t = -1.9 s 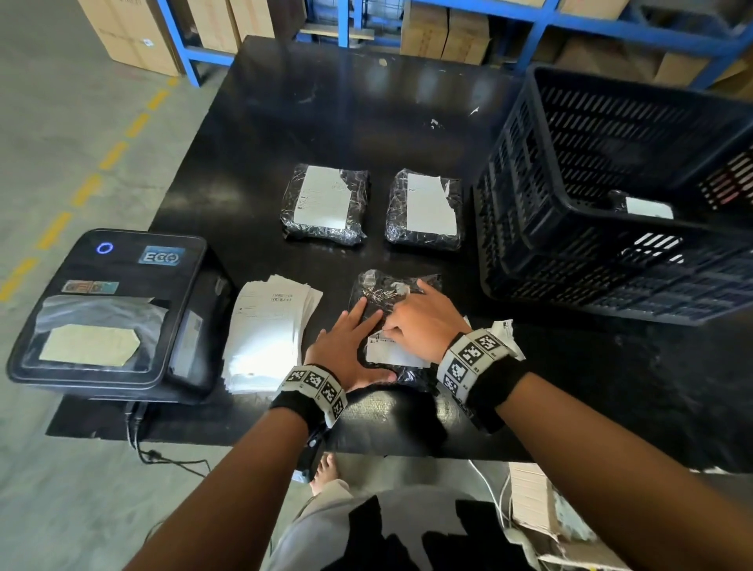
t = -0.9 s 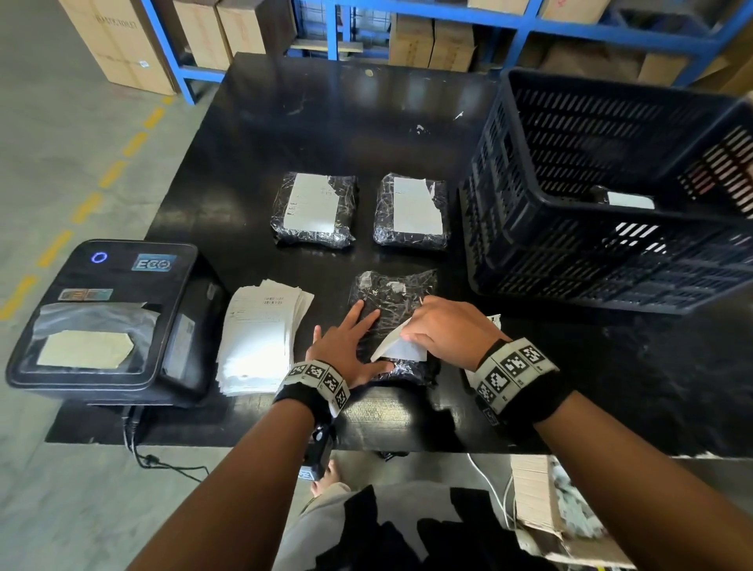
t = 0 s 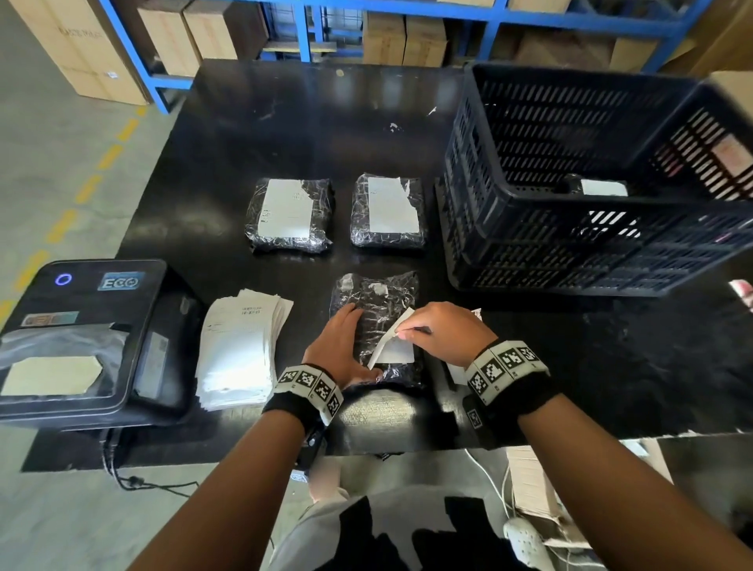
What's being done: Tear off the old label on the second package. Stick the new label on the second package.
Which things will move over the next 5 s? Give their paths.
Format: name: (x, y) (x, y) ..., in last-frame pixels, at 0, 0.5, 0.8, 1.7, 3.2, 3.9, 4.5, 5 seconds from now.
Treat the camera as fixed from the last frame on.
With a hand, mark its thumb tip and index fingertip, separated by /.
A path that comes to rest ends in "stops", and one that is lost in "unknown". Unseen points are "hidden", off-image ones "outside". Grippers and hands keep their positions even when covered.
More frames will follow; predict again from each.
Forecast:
torn old white label: (393, 340) (396, 341) (406, 341) (461, 342) hidden hidden hidden hidden
left hand: (384, 375)/(360, 309) (380, 368)/(368, 310) (379, 367)/(365, 310) (387, 368)/(366, 311) (357, 344)/(340, 327) (261, 372)/(235, 327) (253, 375)/(234, 327) (253, 369)/(217, 332)
right hand: (401, 330)/(394, 337) (409, 334)/(400, 337) (423, 325)/(414, 331) (463, 349)/(464, 339) (408, 324)/(402, 324) (272, 344)/(273, 340) (259, 337)/(269, 342) (273, 330)/(280, 343)

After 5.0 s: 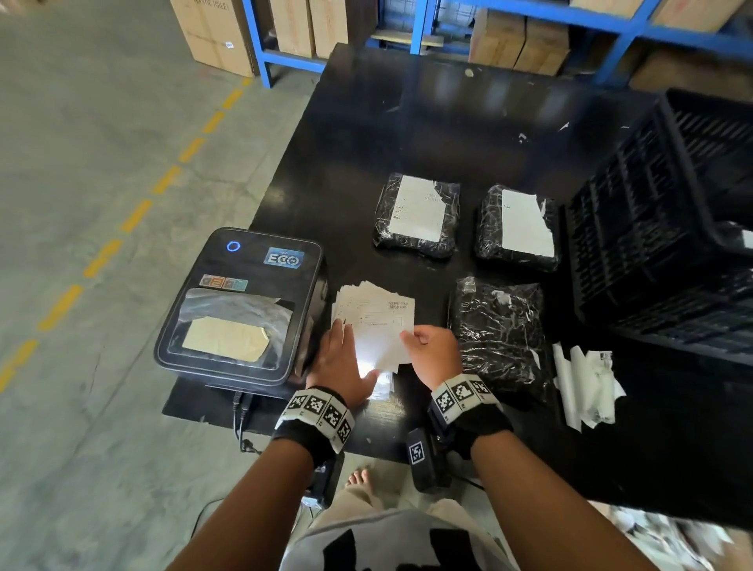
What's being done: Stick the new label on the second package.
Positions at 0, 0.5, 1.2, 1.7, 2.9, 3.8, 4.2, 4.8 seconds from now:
new white barcode label: (381, 333) (429, 324) (564, 337) (602, 342) (604, 333) (567, 351) (547, 321) (542, 323)
white label backing paper: hidden hidden hidden hidden hidden (618, 382) (682, 428) (601, 381)
left hand: (377, 366)/(345, 321) (381, 340)/(364, 312) (555, 354)/(557, 315) (571, 341)/(583, 319) (550, 322)/(555, 334) (516, 308)/(518, 321) (501, 296)/(507, 310) (507, 303)/(514, 317)
right hand: (404, 332)/(404, 346) (464, 319)/(457, 323) (558, 319)/(549, 322) (577, 345)/(570, 345) (610, 344)/(600, 346) (680, 407)/(654, 405) (739, 427)/(704, 426) (588, 392)/(576, 389)

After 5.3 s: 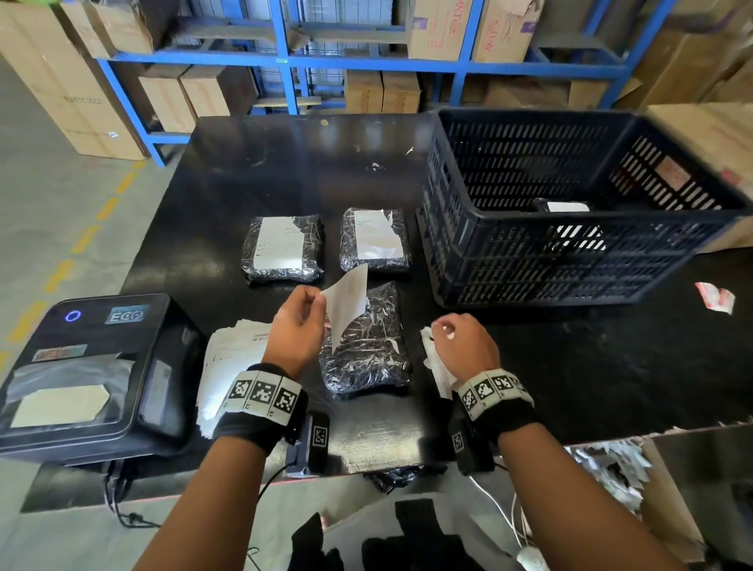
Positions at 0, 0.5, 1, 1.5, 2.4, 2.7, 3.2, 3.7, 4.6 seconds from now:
new white barcode label: (345, 303) (358, 288) (354, 293) (355, 319) (364, 328) stops
left hand: (322, 295)/(326, 305) (349, 315)/(351, 315) (318, 314)/(303, 287) (333, 320)/(329, 292) (342, 325)/(343, 300) (344, 327)/(336, 305) (346, 329)/(337, 305) (346, 331)/(337, 307) (345, 336)/(338, 309)
right hand: (437, 321)/(434, 327) (377, 261)/(373, 269) (367, 270)/(366, 283) (378, 293)/(371, 289) (378, 305)/(382, 292) (380, 305)/(382, 295) (380, 306)/(384, 294) (381, 308)/(388, 295) (386, 305)/(398, 295)

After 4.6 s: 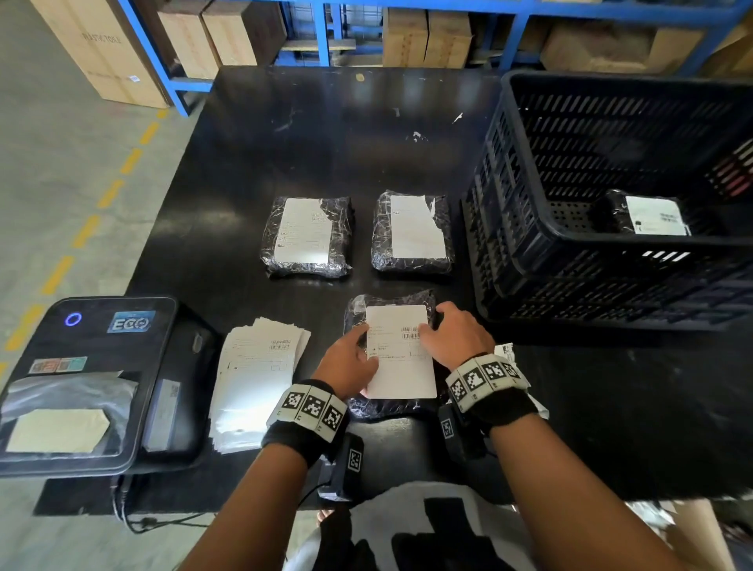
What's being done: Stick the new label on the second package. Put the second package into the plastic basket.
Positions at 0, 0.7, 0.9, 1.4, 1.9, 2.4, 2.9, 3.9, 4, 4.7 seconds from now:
black plastic-wrapped package: (394, 356) (394, 356) (394, 356) (395, 351) (396, 345) (400, 339) hidden hidden hidden hidden
left hand: (374, 356)/(367, 320) (391, 369)/(379, 329) (389, 378)/(378, 339) (383, 400)/(358, 343) (359, 369)/(353, 350) (349, 367)/(344, 348) unknown
right hand: (424, 322)/(437, 307) (420, 340)/(426, 317) (416, 361)/(419, 336) (433, 387)/(453, 361) (434, 348)/(428, 363) (432, 351)/(433, 345) unknown

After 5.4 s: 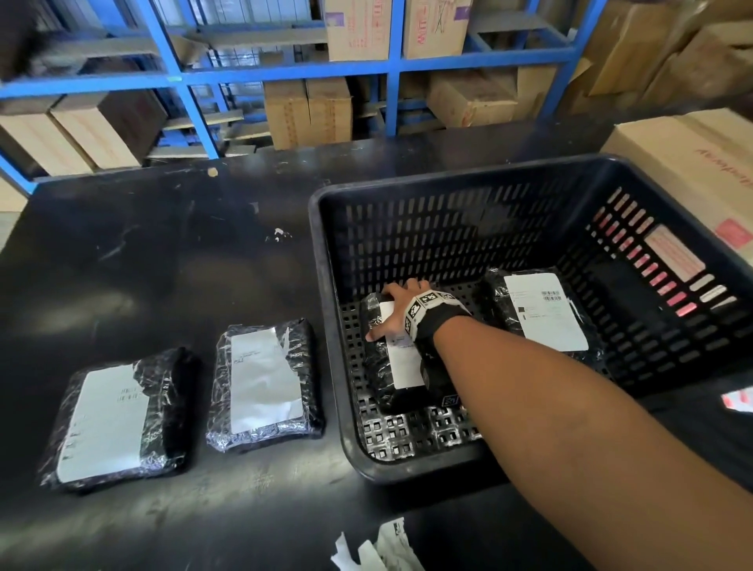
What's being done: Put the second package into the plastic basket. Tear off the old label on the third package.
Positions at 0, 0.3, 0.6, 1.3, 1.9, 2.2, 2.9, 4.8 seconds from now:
black plastic-wrapped package: (264, 385) (264, 385) (264, 385) (264, 385) (264, 385) hidden hidden outside
torn old white label: (264, 379) (264, 379) (264, 379) (264, 379) (264, 379) hidden hidden outside

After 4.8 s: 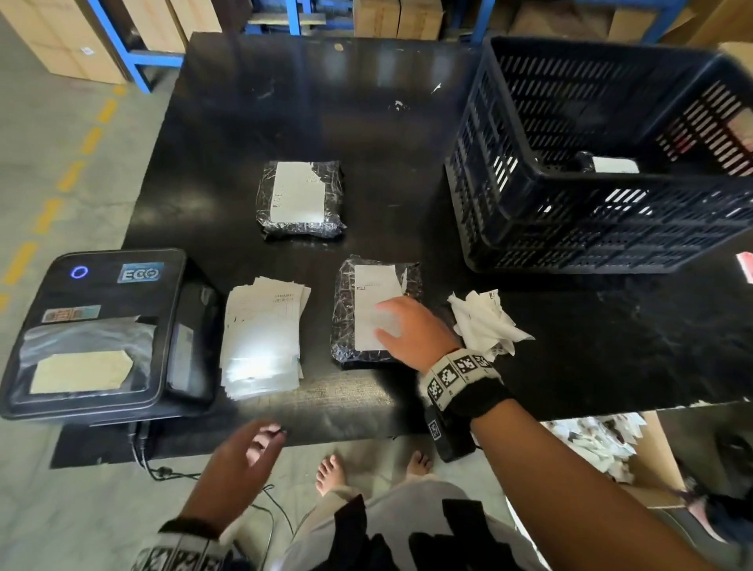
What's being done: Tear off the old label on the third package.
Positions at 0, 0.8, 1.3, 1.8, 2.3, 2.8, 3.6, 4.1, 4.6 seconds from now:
torn old white label: (378, 305) (380, 300) (377, 299) (378, 302) (376, 295) (382, 294) (381, 294) (381, 292) (381, 282)
left hand: (287, 435)/(296, 433) (353, 351)/(347, 318) (352, 350)/(348, 319) (358, 327)/(341, 297) (358, 331)/(341, 300) (357, 330)/(342, 301) (369, 333)/(346, 297) (383, 333)/(347, 283) (382, 328)/(346, 282)
right hand: (378, 328)/(375, 305) (367, 339)/(371, 346) (377, 316)/(376, 318) (377, 348)/(380, 320) (386, 319)/(395, 324) (389, 303)/(395, 297) (403, 319)/(399, 309) (399, 323)/(403, 315) (391, 275)/(398, 276)

